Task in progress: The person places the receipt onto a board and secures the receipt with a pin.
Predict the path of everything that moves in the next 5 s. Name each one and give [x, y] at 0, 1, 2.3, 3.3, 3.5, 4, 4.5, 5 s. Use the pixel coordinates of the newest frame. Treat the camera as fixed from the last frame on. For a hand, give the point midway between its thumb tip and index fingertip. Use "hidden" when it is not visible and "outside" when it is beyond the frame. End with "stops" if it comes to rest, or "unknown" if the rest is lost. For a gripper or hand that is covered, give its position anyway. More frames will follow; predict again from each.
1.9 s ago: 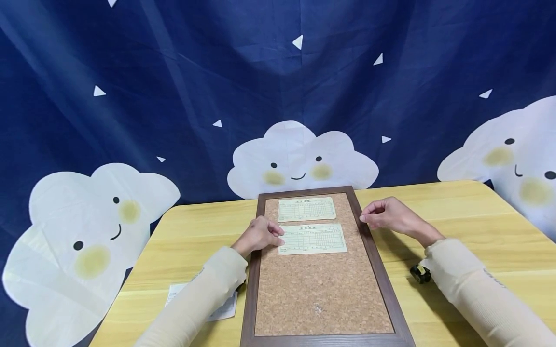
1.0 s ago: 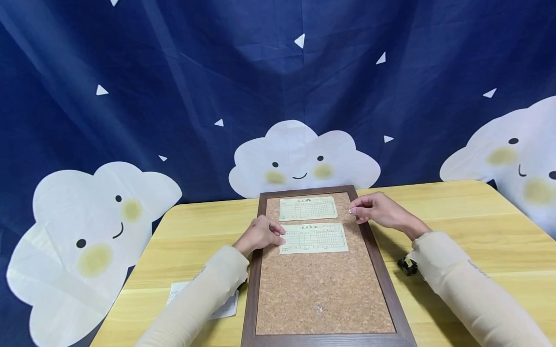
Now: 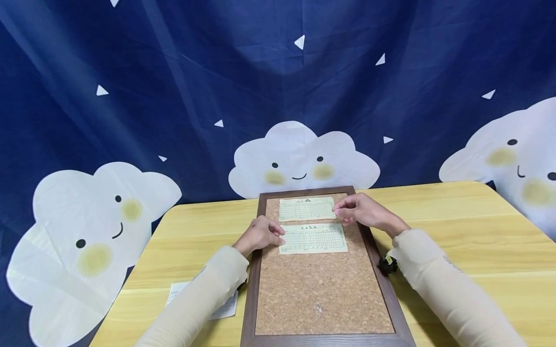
small metal pushpin: [334, 213] [321, 214] [309, 222] stops
right hand: [335, 214] [319, 214] [309, 221] [307, 224] stops

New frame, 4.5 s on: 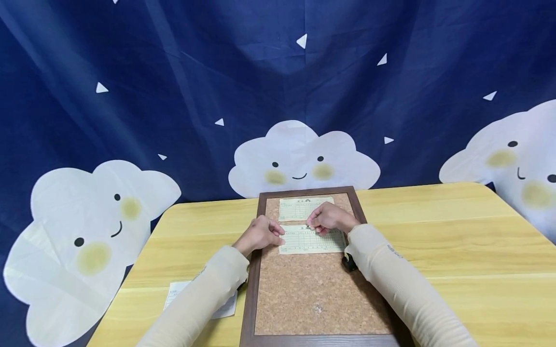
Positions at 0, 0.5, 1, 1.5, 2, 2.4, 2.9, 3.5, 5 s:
right hand: [307, 226] [307, 226] [308, 226] [308, 226] [308, 226] [309, 227] [309, 228] [309, 228] [321, 228]

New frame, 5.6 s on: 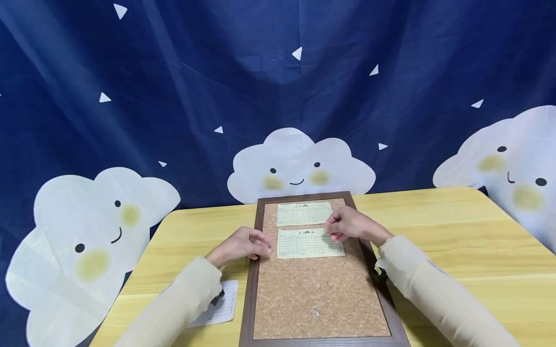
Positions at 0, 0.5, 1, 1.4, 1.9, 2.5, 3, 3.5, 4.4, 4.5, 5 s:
white paper receipt: [215, 307] [215, 307] [215, 307] [215, 307] [215, 307] [215, 307] [215, 307] [204, 303] [207, 301] stops
left hand: [269, 249] [263, 253] [255, 260] [245, 270] [238, 275] [217, 278] [201, 281] [188, 289] stops
right hand: [325, 232] [332, 236] [343, 243] [355, 250] [366, 258] [375, 263] stops

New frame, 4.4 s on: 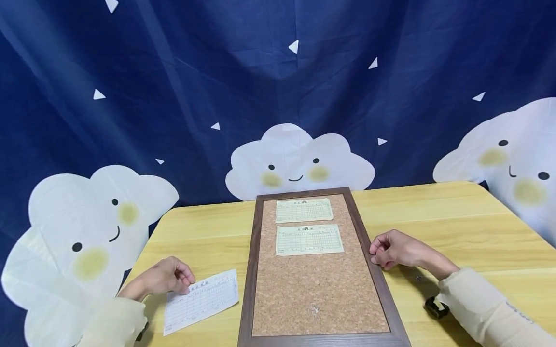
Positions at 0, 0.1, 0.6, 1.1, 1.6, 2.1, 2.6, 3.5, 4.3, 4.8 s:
white paper receipt: [202, 301] [202, 301] [202, 300] [208, 285] [212, 278] [218, 276] [227, 272] [244, 267] [270, 261] [285, 260]
left hand: [185, 292] [185, 292] [188, 290] [191, 278] [193, 271] [200, 268] [209, 264] [226, 256] [252, 249] [266, 249]
right hand: [376, 262] [376, 262] [377, 262] [377, 262] [377, 262] [377, 261] [370, 258] [358, 254] [347, 252] [339, 252]

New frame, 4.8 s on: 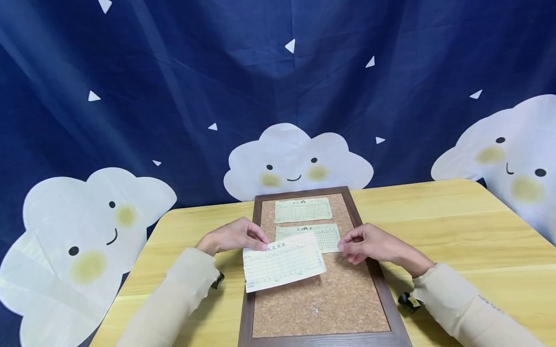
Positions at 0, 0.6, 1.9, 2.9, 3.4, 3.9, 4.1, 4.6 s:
white paper receipt: [284, 261] [295, 265] [311, 267] [312, 273] [312, 276] stops
left hand: [265, 250] [276, 252] [277, 256] [280, 259] [281, 261] stops
right hand: [338, 252] [329, 257] [345, 260] [343, 265] [343, 264] [343, 261] [344, 262] [342, 266]

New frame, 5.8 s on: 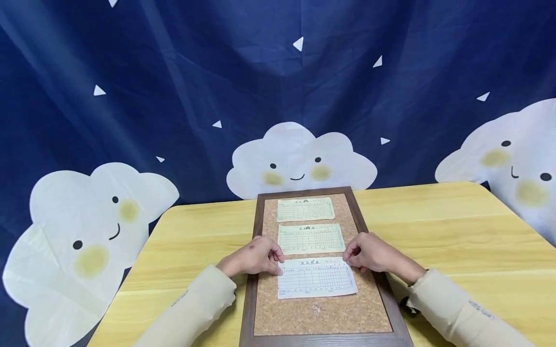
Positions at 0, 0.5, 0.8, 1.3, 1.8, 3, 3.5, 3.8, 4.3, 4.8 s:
small metal pushpin: hidden [421, 277] [421, 277] [421, 277] [421, 277] [415, 274] [405, 267] [397, 263] [388, 260] [380, 256]
right hand: [348, 265] [375, 259] [392, 259] [410, 265] [422, 281] [417, 275] [407, 269] [398, 264] [390, 261] [381, 259]

